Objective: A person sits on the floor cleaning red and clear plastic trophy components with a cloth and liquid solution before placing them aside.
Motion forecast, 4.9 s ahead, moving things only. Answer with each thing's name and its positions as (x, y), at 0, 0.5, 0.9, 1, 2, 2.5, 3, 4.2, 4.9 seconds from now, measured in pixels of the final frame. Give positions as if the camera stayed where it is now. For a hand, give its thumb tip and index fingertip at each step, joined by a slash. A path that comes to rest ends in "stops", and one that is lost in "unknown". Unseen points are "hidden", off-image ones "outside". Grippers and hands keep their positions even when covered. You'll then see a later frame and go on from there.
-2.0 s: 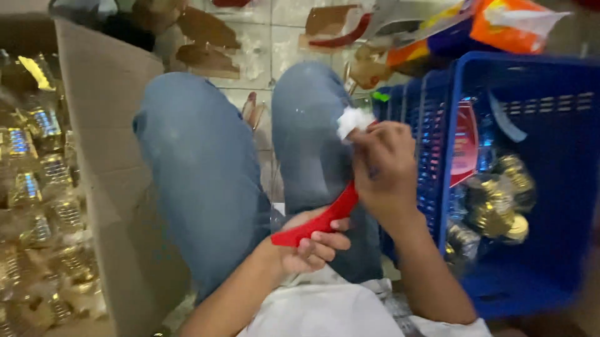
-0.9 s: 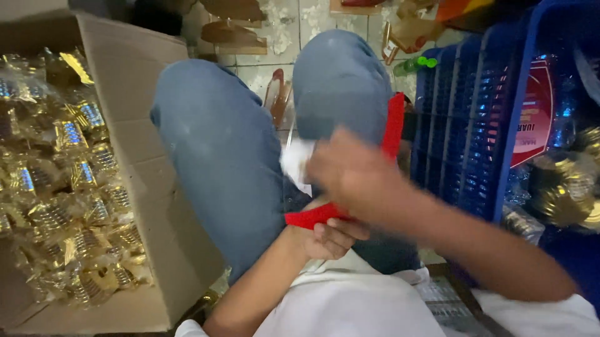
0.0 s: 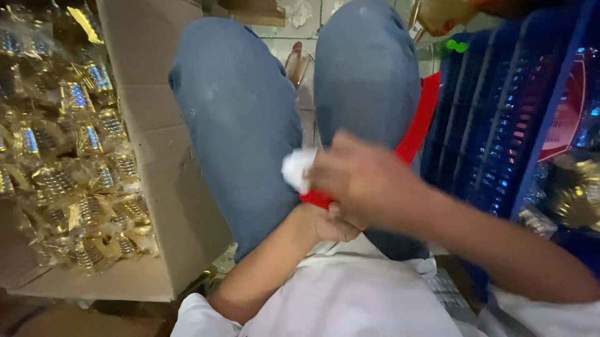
clear acrylic plaque with red curved edge: (370, 139) (359, 141) (357, 145) (355, 150) (362, 122) (372, 111) (387, 99) stops
crumpled white tissue: (300, 169) (400, 37) (415, 46) (357, 111) (440, 88) (494, 117) (355, 176) (377, 147) (388, 155)
left hand: (359, 174)/(375, 191) (381, 179)/(368, 195) (376, 179)/(369, 195) (376, 182)/(368, 195) (346, 141)/(347, 171) (318, 123)/(321, 116) (329, 116)/(335, 140) (331, 112)/(333, 136) (334, 114)/(335, 138)
right hand: (335, 179)/(311, 166) (404, 76)/(389, 69) (410, 86)/(395, 79) (375, 138)/(356, 128) (438, 111)/(443, 102) (475, 132)/(490, 133) (366, 182)/(356, 179) (379, 171)/(377, 170) (390, 168)/(386, 167)

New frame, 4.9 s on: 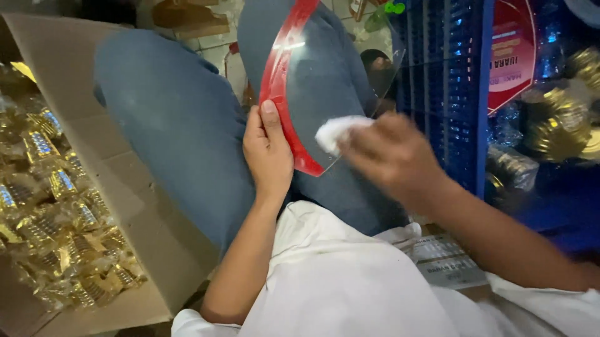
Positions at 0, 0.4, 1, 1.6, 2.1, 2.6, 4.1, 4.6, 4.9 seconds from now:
crumpled white tissue: (339, 132) (339, 152) (338, 155) (341, 144) (333, 155) (337, 157) (389, 91) (360, 161) (351, 161)
right hand: (345, 146)/(340, 145) (346, 157)/(344, 161) (344, 163)/(343, 165) (350, 158)/(340, 157) (338, 169)/(329, 159) (339, 171)/(330, 159) (392, 117)/(388, 106) (361, 161)/(358, 146) (350, 156)/(352, 145)

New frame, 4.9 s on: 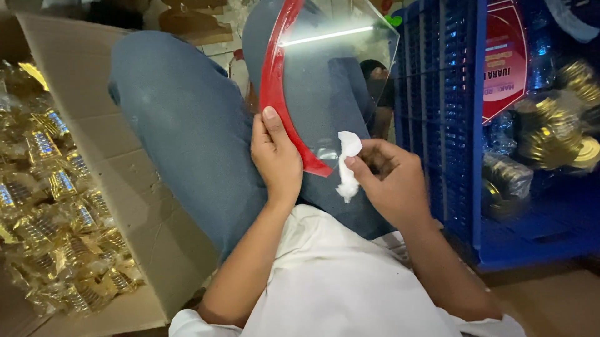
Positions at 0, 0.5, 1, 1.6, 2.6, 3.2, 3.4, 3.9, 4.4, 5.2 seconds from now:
clear acrylic plaque with red curved edge: (323, 79) (317, 81) (317, 85) (313, 80) (309, 79) (310, 81) (308, 78) (313, 88) (307, 80) (307, 77)
crumpled white tissue: (349, 165) (344, 162) (343, 167) (382, 64) (313, 144) (308, 26) (301, 106) (283, 34) (291, 90) (292, 57)
left hand: (268, 110)/(287, 130) (268, 113)/(283, 128) (267, 112)/(284, 132) (268, 113)/(283, 128) (264, 110)/(281, 128) (263, 107)/(282, 129) (260, 107)/(279, 127) (248, 117)/(283, 123) (210, 135)/(272, 104) (256, 115)/(282, 131)
right hand: (347, 160)/(349, 149) (346, 159)/(347, 150) (341, 160)/(346, 152) (380, 74)/(389, 72) (319, 150)/(304, 132) (309, 63)/(293, 45) (298, 129)/(284, 113) (295, 65)/(276, 50) (288, 123)/(276, 106) (305, 87)/(284, 69)

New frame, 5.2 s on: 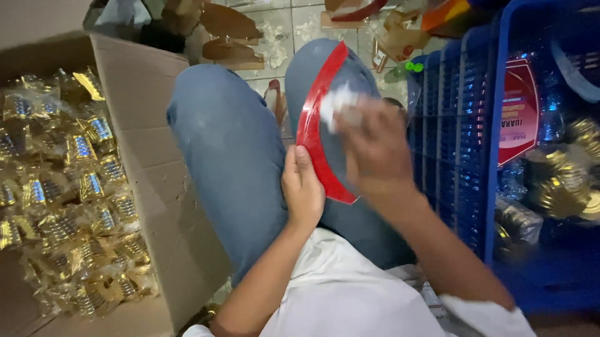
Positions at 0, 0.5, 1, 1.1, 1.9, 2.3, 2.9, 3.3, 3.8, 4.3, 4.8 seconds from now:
crumpled white tissue: (339, 105) (349, 106) (343, 122) (326, 152) (349, 183) (364, 88) (357, 149) (339, 94) (367, 89) (382, 130) (372, 119)
left hand: (297, 149)/(316, 165) (292, 153)/(317, 162) (279, 163)/(312, 153) (277, 163)/(311, 150) (310, 148)/(319, 164) (310, 149)/(319, 170) (313, 151)/(319, 164) (312, 152)/(319, 164) (313, 149)/(322, 167) (310, 151)/(319, 166) (311, 153)/(316, 160)
right hand: (347, 131)/(332, 115) (351, 137)/(340, 120) (347, 155)/(334, 133) (331, 176)/(318, 160) (353, 198)/(339, 177) (367, 116)/(356, 96) (363, 170)/(351, 150) (339, 129)/(324, 99) (358, 116)/(351, 90) (349, 168)/(354, 152) (355, 154)/(359, 123)

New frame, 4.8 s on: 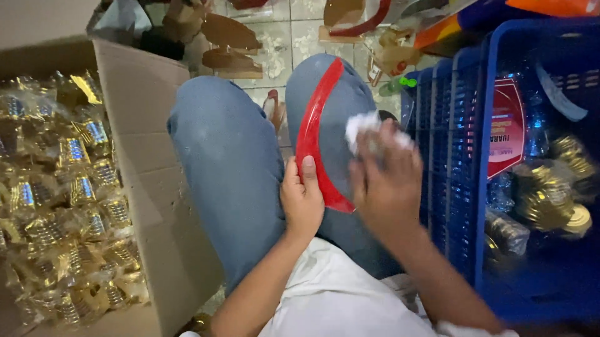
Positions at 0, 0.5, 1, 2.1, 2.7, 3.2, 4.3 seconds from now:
clear acrylic plaque with red curved edge: (343, 138) (321, 126) (319, 125) (381, 184) (413, 188) (548, 325) (176, 93)
crumpled white tissue: (369, 132) (345, 163) (349, 122) (353, 148) (424, 133) (353, 179) (321, 112)
left hand: (309, 163)/(314, 170) (307, 164)/(312, 169) (306, 163)/(311, 168) (304, 170)/(306, 167) (308, 138)/(314, 134) (306, 164)/(331, 148) (251, 114)/(265, 105)
right hand: (352, 166)/(357, 136) (321, 203)/(334, 156) (328, 173)/(337, 126) (329, 181)/(333, 140) (448, 146)/(434, 109) (415, 188)/(352, 178) (310, 153)/(317, 126)

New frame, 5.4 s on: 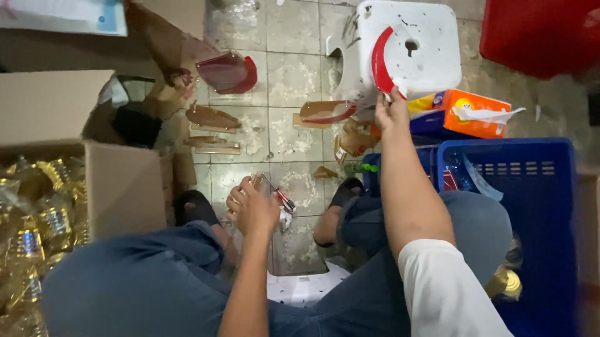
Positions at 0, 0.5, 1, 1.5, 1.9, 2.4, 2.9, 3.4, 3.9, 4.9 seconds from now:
crumpled white tissue: (397, 92) (383, 105) (384, 116) (318, 180) (344, 214) (380, 244) (448, 114) (394, 104) (370, 107) (386, 121)
red and clear acrylic trophy with brown base: (253, 192) (257, 188) (261, 186) (261, 188) (297, 241) (322, 273) (376, 111) (345, 85) (317, 86) (333, 94)
left hand: (273, 195)/(247, 180) (271, 197)/(247, 183) (260, 192)/(247, 189) (265, 194)/(261, 197) (265, 233)/(268, 231) (207, 223)/(233, 149) (308, 209)/(305, 148) (282, 150)/(272, 141) (256, 143)/(240, 126) (209, 129)/(233, 116)
right hand: (399, 84)/(395, 88) (396, 92)/(395, 100) (418, 110)/(392, 107) (332, 173)/(324, 177) (333, 219)/(312, 186) (348, 244)/(315, 233) (469, 63)/(424, 60) (417, 47)/(380, 51) (388, 50)/(355, 64) (390, 72)/(370, 68)

